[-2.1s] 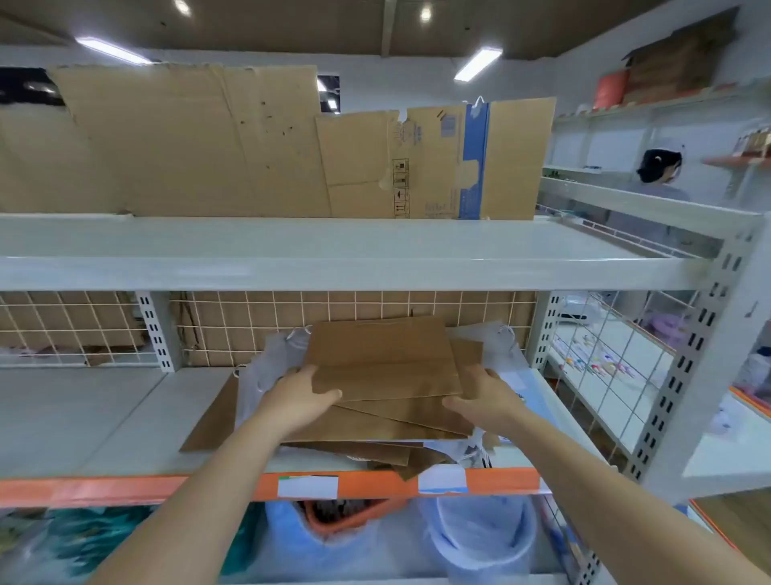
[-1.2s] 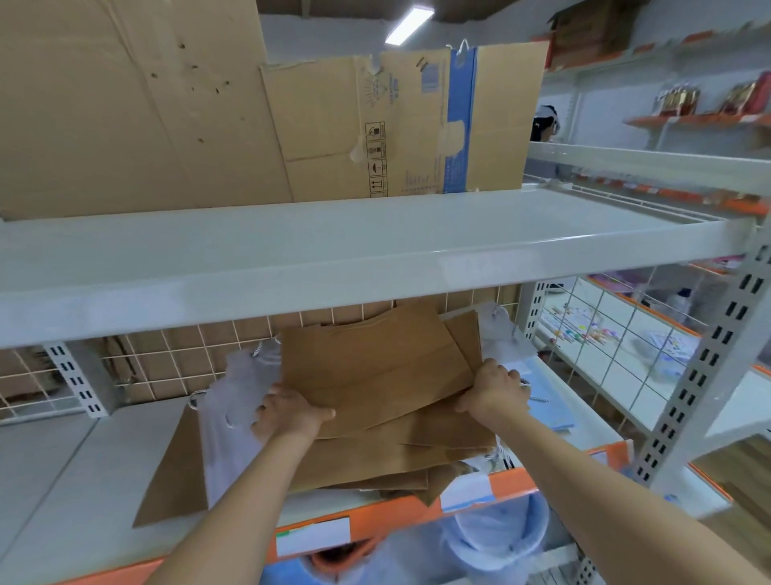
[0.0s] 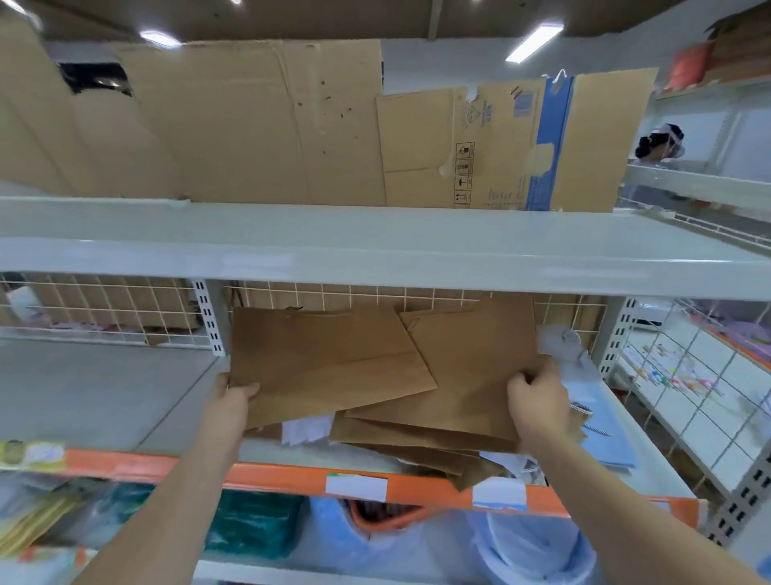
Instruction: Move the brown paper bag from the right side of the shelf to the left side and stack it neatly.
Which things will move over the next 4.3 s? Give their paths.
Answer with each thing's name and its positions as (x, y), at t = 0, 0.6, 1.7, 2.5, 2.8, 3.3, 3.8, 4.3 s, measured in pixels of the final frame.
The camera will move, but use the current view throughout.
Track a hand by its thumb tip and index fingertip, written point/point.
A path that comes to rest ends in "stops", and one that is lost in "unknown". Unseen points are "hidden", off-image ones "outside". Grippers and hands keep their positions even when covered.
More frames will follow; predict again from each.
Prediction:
brown paper bag: (323, 359) (175, 372) outside outside outside outside outside outside
brown paper bag: (460, 372) (337, 382) (166, 386) (52, 382) outside outside outside outside
left hand: (255, 383)/(248, 372) (99, 399)/(92, 394) outside outside outside outside outside outside
right hand: (523, 379)/(525, 372) (399, 396)/(407, 385) (229, 393)/(244, 385) (115, 393)/(132, 386) (50, 405)/(70, 394) (58, 377)/(78, 373) (32, 382)/(55, 379) outside

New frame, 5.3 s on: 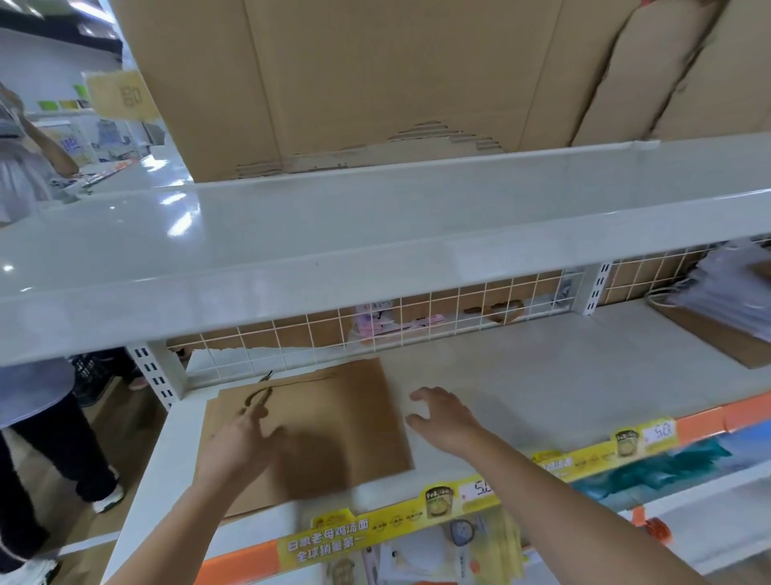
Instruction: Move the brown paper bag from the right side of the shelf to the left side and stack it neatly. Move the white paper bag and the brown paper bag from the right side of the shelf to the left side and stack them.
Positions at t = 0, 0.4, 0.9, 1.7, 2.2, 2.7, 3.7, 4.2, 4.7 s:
translucent white bag: (735, 283) (735, 283) (735, 283) (735, 283) (735, 283) (735, 283) (735, 283) (735, 283) (744, 297)
left hand: (282, 422)/(265, 410) (384, 391)/(368, 379) (564, 376)/(531, 365) (721, 323)/(688, 316) outside outside outside outside outside
right hand: (407, 413)/(410, 394) (492, 393)/(487, 372) (659, 380)/(638, 348) outside outside outside outside outside outside

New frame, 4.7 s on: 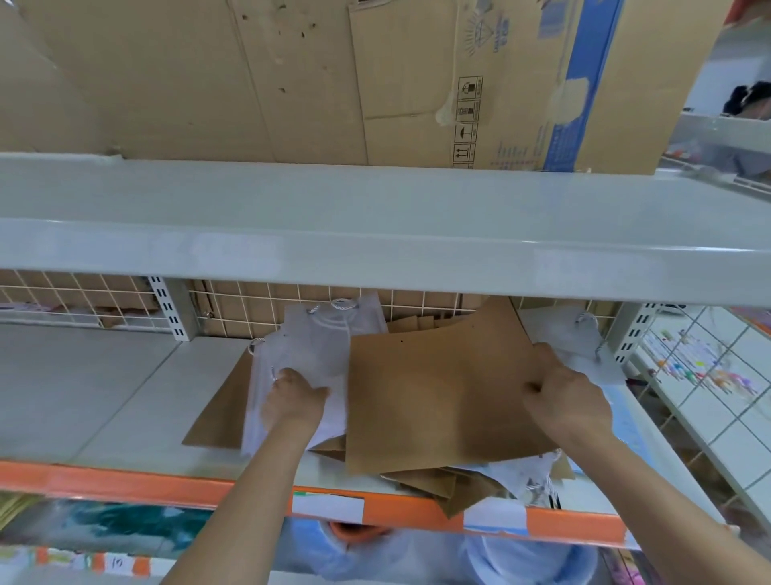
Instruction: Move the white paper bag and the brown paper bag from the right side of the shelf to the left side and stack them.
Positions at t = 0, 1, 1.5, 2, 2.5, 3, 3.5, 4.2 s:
brown paper bag: (443, 393) (426, 366) (370, 375) (267, 392) (172, 398) (123, 366) (62, 369) outside
translucent white bag: (316, 365) (190, 362) (135, 397) outside outside outside outside outside
left hand: (325, 386)/(285, 380) (177, 405)/(165, 382) (106, 442)/(98, 414) outside outside outside outside outside
right hand: (539, 383)/(533, 348) (511, 368)/(516, 354) (444, 382)/(446, 368) (300, 417)/(296, 412) (176, 412)/(182, 398) (115, 365)/(122, 355) (19, 376)/(21, 368) outside

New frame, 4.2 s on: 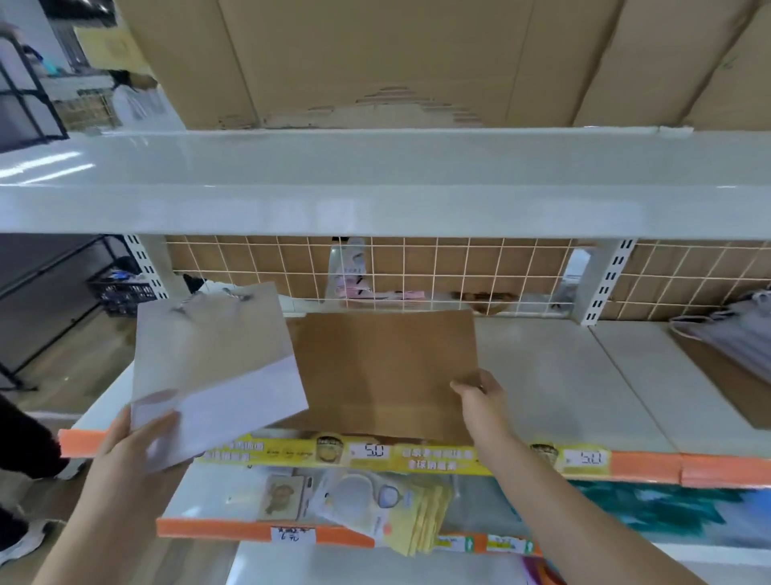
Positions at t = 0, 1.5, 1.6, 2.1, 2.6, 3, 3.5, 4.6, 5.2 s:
brown paper bag: (379, 374) (244, 373) stops
translucent white bag: (217, 372) (331, 358) (351, 358) (420, 388) (405, 381) stops
left hand: (177, 415)/(176, 391) (288, 357)/(294, 332) (315, 359)/(317, 337) (379, 394)/(365, 373) (391, 381)/(383, 373) (464, 364)/(463, 358) (592, 377)/(589, 363) outside outside
right hand: (452, 382)/(453, 375) (436, 375)/(431, 368) (457, 379)/(450, 372) (482, 391)/(476, 390) (488, 402)/(488, 393) (583, 420)/(584, 406) (755, 473)/(763, 450) outside outside

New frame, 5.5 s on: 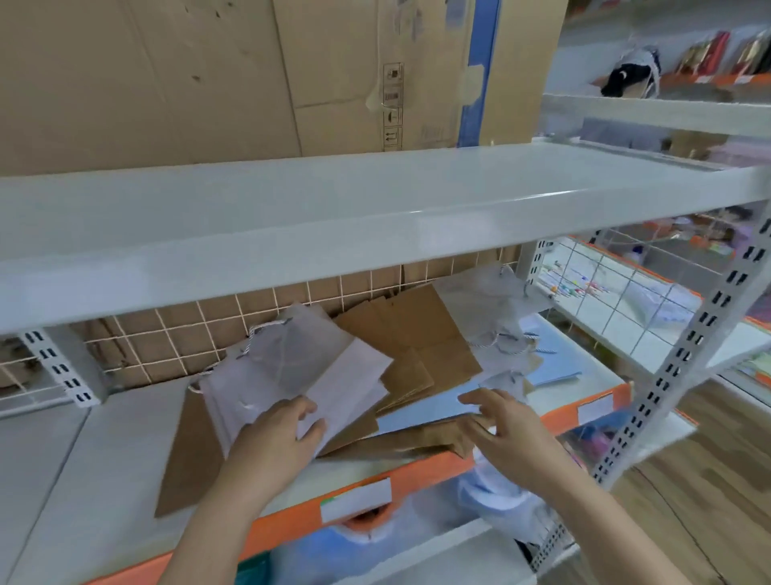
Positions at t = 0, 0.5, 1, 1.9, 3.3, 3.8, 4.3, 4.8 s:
creased brown paper bag: (428, 338) (428, 338) (428, 338) (446, 325) (406, 334) (238, 410) (12, 507) outside
translucent white bag: (307, 372) (307, 372) (307, 372) (313, 371) (170, 437) outside outside outside
left hand: (322, 414)/(317, 403) (325, 403)/(278, 406) (327, 384)/(250, 421) (286, 399)/(264, 365) (155, 477)/(128, 456) outside outside outside
right hand: (459, 413)/(455, 393) (467, 358)/(467, 351) (452, 363)/(456, 350) (497, 325)/(482, 296) (480, 342)/(481, 315) (326, 416)/(331, 383) (142, 502)/(148, 466) (34, 466)/(60, 426)

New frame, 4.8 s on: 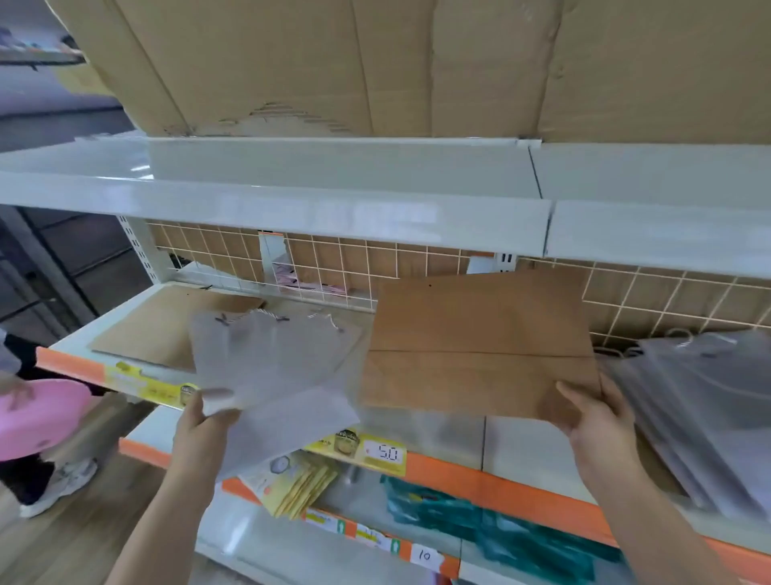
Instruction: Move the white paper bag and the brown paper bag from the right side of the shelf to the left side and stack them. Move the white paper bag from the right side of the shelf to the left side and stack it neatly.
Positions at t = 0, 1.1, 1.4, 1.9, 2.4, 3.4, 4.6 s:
creased brown paper bag: (478, 347) (326, 325) (282, 319) (186, 318) (144, 314) (123, 303) hidden
translucent white bag: (275, 386) (297, 396) (319, 361) stops
left hand: (233, 409)/(230, 389) (266, 347)/(274, 337) (229, 320)/(239, 344) (145, 329)/(146, 328) (129, 333)/(130, 319) (194, 321)/(202, 318) (501, 495)/(505, 468)
right hand: (557, 384)/(568, 360) (399, 375)/(415, 354) (361, 360)/(369, 340) (257, 341)/(275, 317) (197, 355)/(217, 341) (253, 362)/(273, 351) outside

